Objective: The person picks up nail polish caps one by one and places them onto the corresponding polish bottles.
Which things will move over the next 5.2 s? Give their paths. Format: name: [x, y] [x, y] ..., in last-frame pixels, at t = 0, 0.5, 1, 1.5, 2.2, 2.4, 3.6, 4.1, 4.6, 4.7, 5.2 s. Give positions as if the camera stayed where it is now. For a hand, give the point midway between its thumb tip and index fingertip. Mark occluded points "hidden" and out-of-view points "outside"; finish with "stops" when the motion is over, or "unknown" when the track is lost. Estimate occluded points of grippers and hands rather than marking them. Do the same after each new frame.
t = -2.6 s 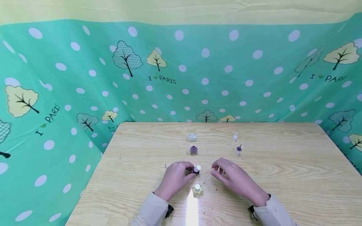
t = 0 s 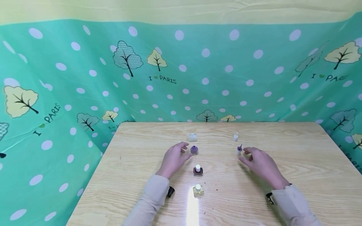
purple nail polish bottle: [194, 150] [194, 150] [194, 149] [194, 149] [193, 148] [192, 147] [194, 148] [197, 149] [199, 151] [199, 151] [203, 154]
white cap with purple brush: [239, 151] [239, 151] [239, 150] [239, 149] [239, 148] [239, 147] [224, 147] [221, 149] [218, 150] [218, 151] [216, 153]
left hand: [188, 151] [190, 150] [192, 152] [192, 152] [191, 151] [191, 151] [193, 151] [195, 152] [197, 153] [198, 154] [202, 157]
right hand: [241, 156] [238, 153] [236, 154] [235, 154] [237, 153] [237, 152] [224, 151] [220, 153] [217, 154] [217, 154] [214, 156]

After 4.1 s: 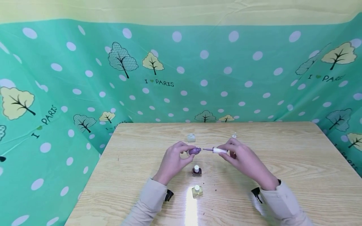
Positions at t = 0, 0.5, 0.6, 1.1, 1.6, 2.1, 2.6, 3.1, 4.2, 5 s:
purple nail polish bottle: [194, 151] [196, 152] [196, 152] [200, 156] [201, 156] [202, 157] [203, 156] [201, 155] [200, 156] [199, 158]
white cap with purple brush: [218, 151] [215, 152] [215, 152] [213, 155] [213, 155] [213, 156] [212, 156] [212, 154] [210, 155] [209, 157]
left hand: [193, 153] [195, 154] [196, 155] [199, 158] [201, 159] [201, 159] [201, 159] [200, 158] [199, 159] [199, 161]
right hand: [217, 154] [215, 155] [214, 155] [212, 158] [211, 158] [211, 158] [213, 159] [211, 157] [211, 156] [213, 159]

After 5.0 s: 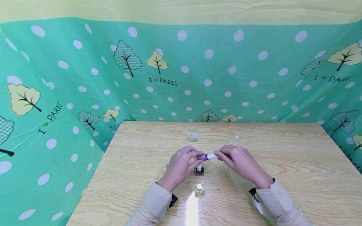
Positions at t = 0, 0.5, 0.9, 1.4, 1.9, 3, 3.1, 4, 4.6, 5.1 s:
right hand: [216, 158] [213, 157] [213, 159] [212, 156] [210, 158] [208, 156] [208, 156] [212, 156] [210, 157] [213, 160]

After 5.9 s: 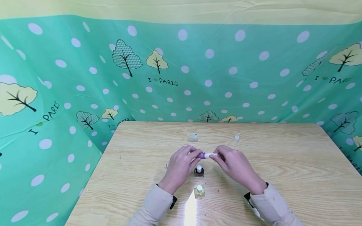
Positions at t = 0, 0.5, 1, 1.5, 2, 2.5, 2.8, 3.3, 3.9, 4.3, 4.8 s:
purple nail polish bottle: [201, 155] [201, 155] [197, 150] [196, 152] [195, 152] [194, 154] [196, 155] stops
white cap with purple brush: [210, 155] [209, 154] [201, 146] [197, 146] [198, 146] [195, 149] [196, 149] stops
left hand: [200, 158] [201, 157] [196, 152] [193, 155] [194, 156] [193, 157] [194, 157] [194, 157] [186, 148] [187, 142] [187, 139]
right hand: [212, 159] [211, 156] [213, 154] [216, 154] [220, 155] [223, 153] [224, 152] [228, 151] [237, 146] [238, 142] [234, 141]

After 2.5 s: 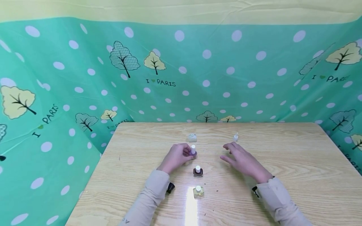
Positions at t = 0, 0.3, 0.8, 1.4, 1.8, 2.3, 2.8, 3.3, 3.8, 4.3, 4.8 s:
white cap with pale brush: [236, 137] [236, 137] [236, 137] [236, 137] [236, 137] [235, 138] [235, 137] [235, 138] [234, 137] [233, 137] [228, 138]
left hand: [191, 157] [193, 157] [193, 157] [185, 148] [185, 142] [186, 139] [189, 139] [189, 141] [186, 142] stops
right hand: [221, 153] [222, 152] [227, 150] [236, 146] [236, 142] [232, 141] [231, 141] [232, 143] [231, 141] [230, 140] [226, 142]

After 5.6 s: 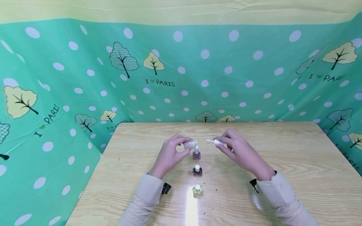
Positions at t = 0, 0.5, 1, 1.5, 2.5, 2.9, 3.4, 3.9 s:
milky white nail polish bottle: [190, 144] [192, 146] [193, 148] [196, 148] stops
white cap with pale brush: [218, 143] [213, 146] [211, 147] [209, 148] stops
left hand: [190, 145] [192, 148] [194, 149] [196, 150] [200, 150] stops
right hand: [215, 144] [210, 148] [208, 150] [206, 151] stops

